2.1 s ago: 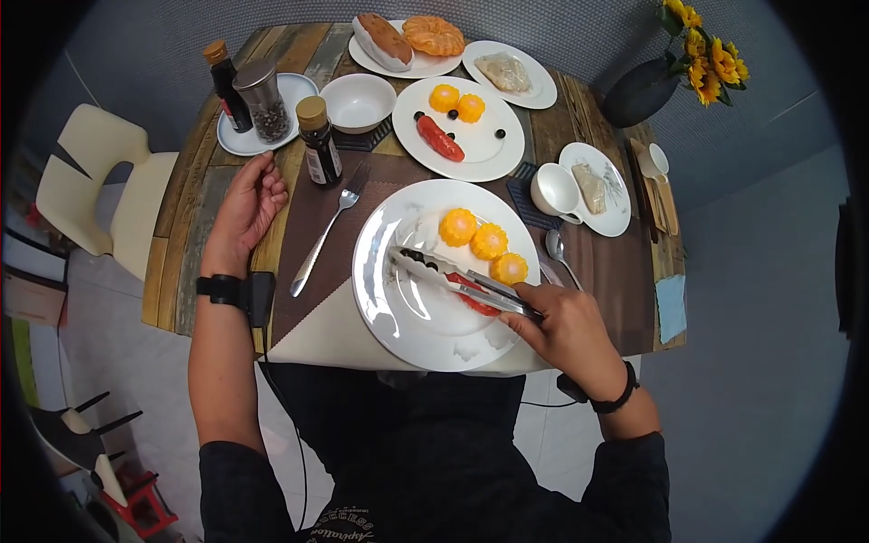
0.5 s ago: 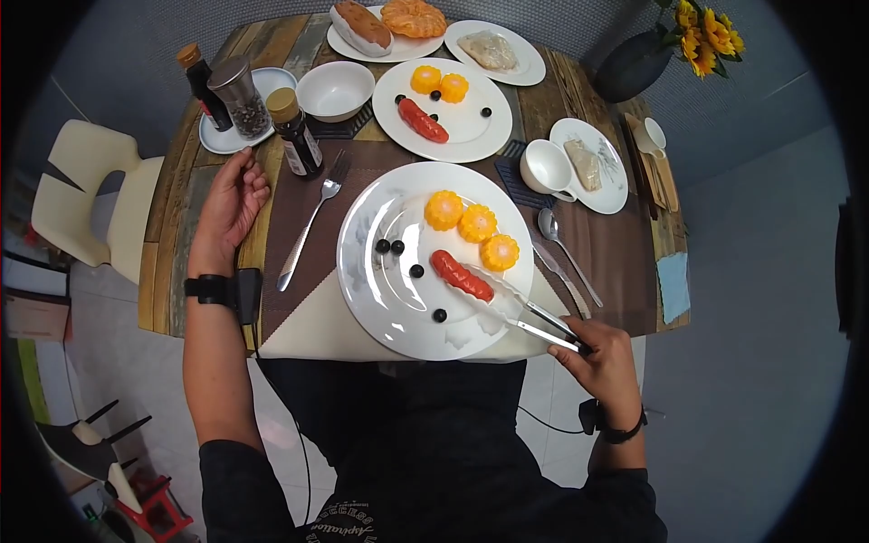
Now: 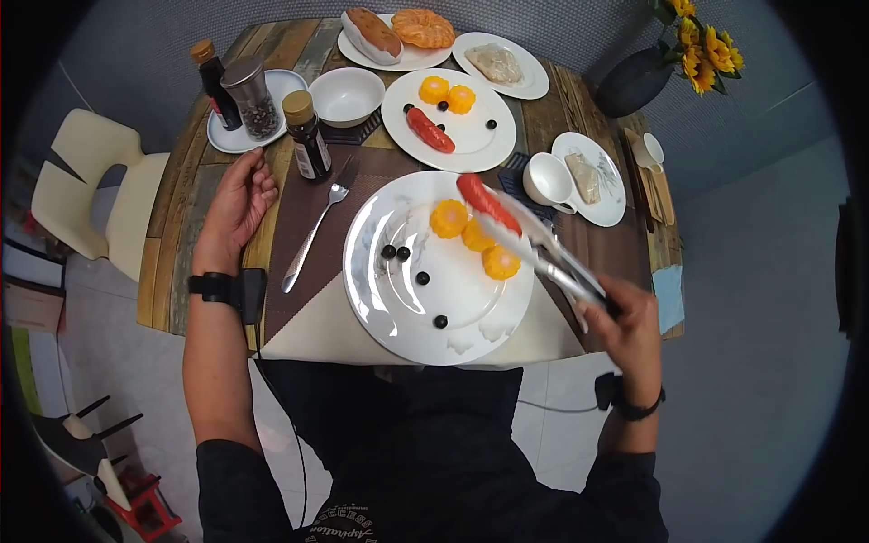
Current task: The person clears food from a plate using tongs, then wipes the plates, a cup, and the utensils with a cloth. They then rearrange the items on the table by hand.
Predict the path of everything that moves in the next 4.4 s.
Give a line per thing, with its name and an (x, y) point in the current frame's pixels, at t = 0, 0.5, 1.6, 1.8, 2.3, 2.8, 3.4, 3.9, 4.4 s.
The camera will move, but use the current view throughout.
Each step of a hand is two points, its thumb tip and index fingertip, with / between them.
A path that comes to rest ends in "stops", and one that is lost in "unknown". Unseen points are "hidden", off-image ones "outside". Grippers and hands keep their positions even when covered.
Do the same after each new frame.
metal tongs with white tips: (546, 254) (472, 165) (491, 144) (524, 121) (505, 122) (519, 131) (521, 277) (520, 285) (622, 261)
red sausage: (487, 204) (412, 134) (426, 136) stops
yellow corn piece: (460, 99) (460, 99) (460, 99) (460, 99) (460, 99) (462, 96) (451, 249) stops
right hand: (575, 307)/(589, 279) (500, 202)/(515, 184) (523, 188)/(541, 177) (547, 157)/(567, 154) (530, 148)/(550, 150) (552, 173)/(561, 159) (556, 321)/(569, 288) (557, 331)/(576, 292) (617, 301)/(639, 287)

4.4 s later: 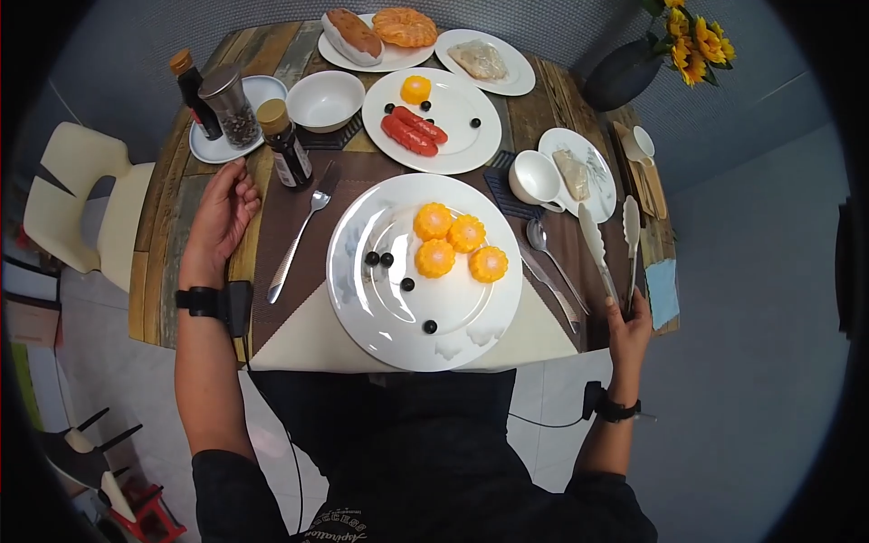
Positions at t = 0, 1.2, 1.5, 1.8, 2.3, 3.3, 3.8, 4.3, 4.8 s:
metal tongs with white tips: (614, 258) (604, 235) stops
right hand: (609, 299)/(631, 284) (644, 297)/(637, 299) stops

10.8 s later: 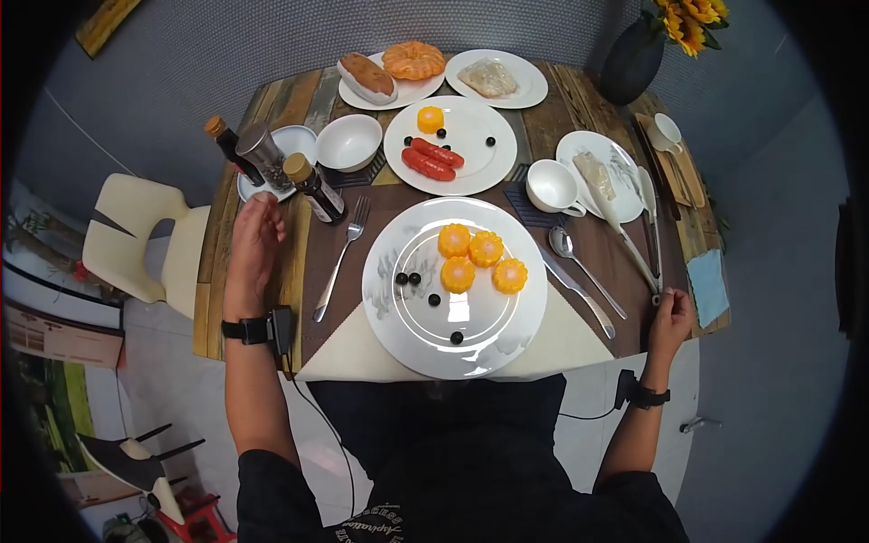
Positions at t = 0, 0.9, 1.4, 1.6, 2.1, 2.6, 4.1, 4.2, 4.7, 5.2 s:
dark bottle with gold cap: (315, 189) (284, 124) (270, 110) (271, 121) stops
dark bottle with orange cap and red label: (234, 151) (234, 151) (234, 151) (234, 151) (234, 151) (237, 152) (366, 270) (430, 306) (589, 323) (619, 118)
left hand: (263, 194)/(274, 199) (269, 95)/(256, 88) (262, 85)/(250, 79) (262, 96)/(251, 91) (264, 101)/(251, 102) (223, 116)/(208, 117) (366, 290)/(347, 234) (438, 333)/(433, 274) (496, 352)/(500, 262) (272, 209)/(283, 223)
right hand: (669, 288)/(664, 293) (669, 290)/(663, 297) (666, 290)/(661, 296) (666, 290)/(661, 296) (666, 289)/(660, 296) (666, 289)/(660, 297) (650, 305)/(650, 299) (593, 341)/(605, 307) (550, 348)/(571, 305) (598, 136)/(604, 113)

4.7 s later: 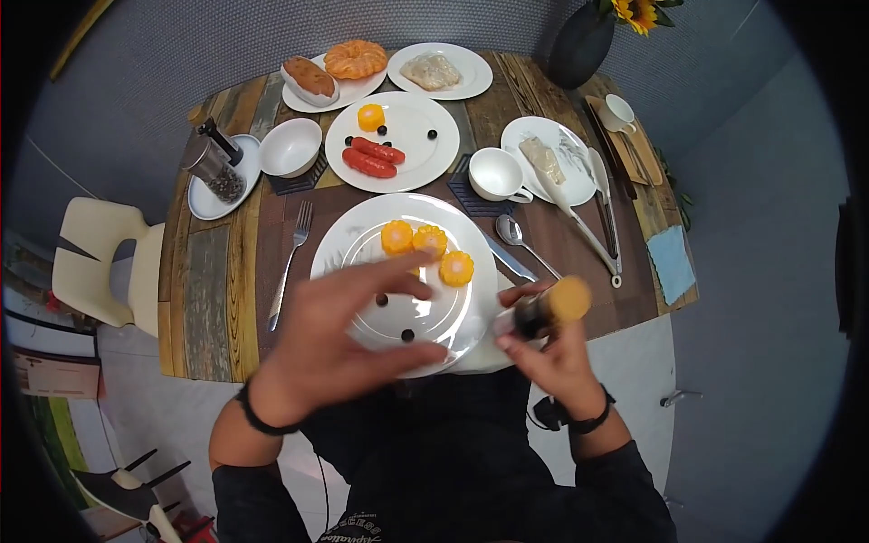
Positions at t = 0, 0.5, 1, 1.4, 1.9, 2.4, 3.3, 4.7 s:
dark bottle with orange cap and red label: (540, 311) (558, 99) (497, 101) stops
left hand: (433, 350)/(425, 257) (218, 221)/(230, 234) (214, 225)/(224, 237) (216, 225)/(225, 237) (216, 223)/(221, 240) (216, 230)/(220, 237) stops
right hand: (499, 340)/(519, 294) (535, 118)/(542, 95) (482, 114)/(496, 104) (478, 117)/(497, 103) (658, 216)/(644, 235) (638, 273)/(632, 279) stops

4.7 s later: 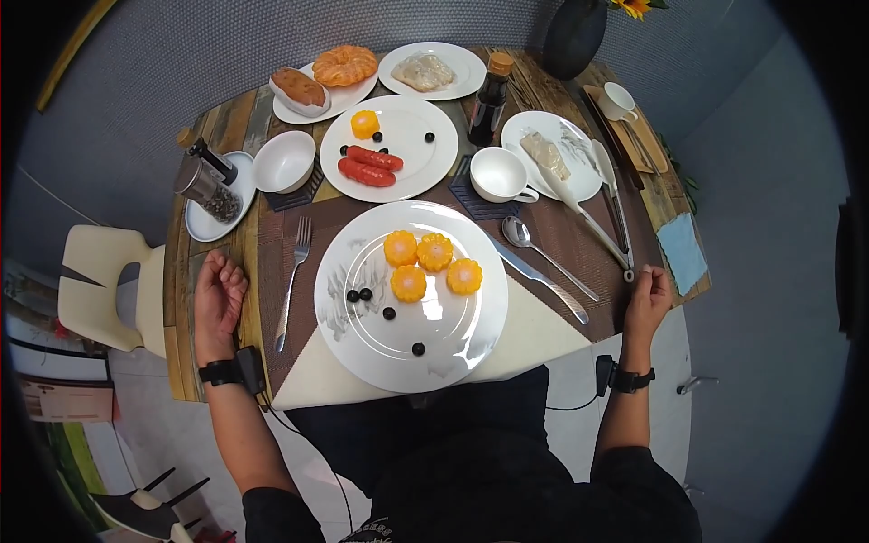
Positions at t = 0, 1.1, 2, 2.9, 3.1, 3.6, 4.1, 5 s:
right hand: (645, 266)/(640, 274) (645, 267)/(640, 274) (642, 265)/(639, 271) (635, 265)/(642, 259) (634, 264)/(641, 258) (634, 262)/(641, 257) (633, 261)/(641, 256) (600, 246)/(626, 219)

